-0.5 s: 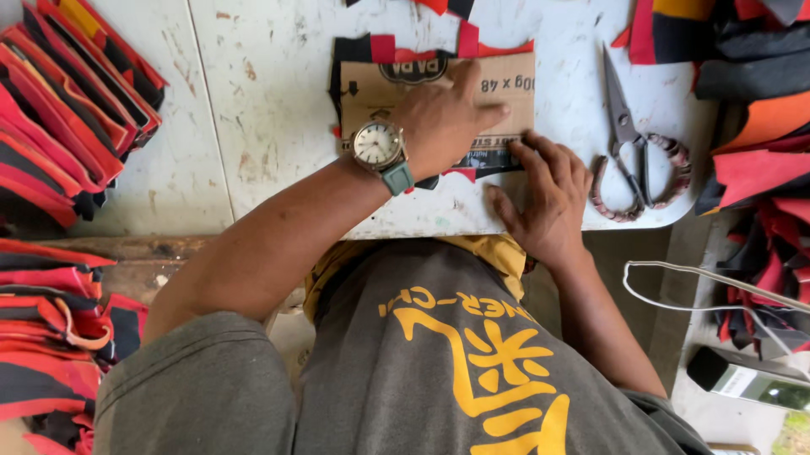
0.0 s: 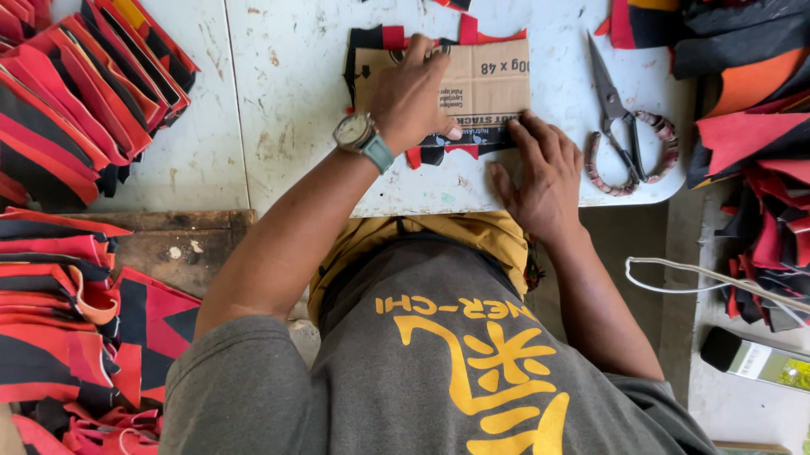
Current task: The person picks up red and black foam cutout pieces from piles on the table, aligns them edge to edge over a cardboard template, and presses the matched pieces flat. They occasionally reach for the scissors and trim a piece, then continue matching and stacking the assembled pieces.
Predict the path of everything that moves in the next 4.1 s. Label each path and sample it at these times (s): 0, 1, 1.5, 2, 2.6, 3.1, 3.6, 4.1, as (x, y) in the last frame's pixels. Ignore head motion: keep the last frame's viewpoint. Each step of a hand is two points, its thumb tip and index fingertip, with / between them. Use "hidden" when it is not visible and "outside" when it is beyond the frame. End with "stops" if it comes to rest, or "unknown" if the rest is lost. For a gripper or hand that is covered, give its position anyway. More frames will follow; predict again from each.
cardboard template: (443, 96) (447, 97) (217, 119) (232, 109) stops
red and black foam patchwork panel: (437, 150) (437, 150) (437, 150) (444, 108) (479, 143) (484, 149) (452, 165) outside
left hand: (452, 137)/(444, 60) (453, 106)/(447, 37) (349, 91)/(329, 25) (425, 108)/(426, 50) (429, 65)/(427, 56) (470, 70)/(458, 66) (415, 90)/(387, 85) outside
right hand: (495, 168)/(516, 121) (493, 168)/(527, 109) (464, 164)/(490, 98) (456, 163)/(458, 116) (525, 102)/(515, 81) (572, 119)/(551, 95) (463, 137)/(459, 109) (488, 118)/(488, 89)

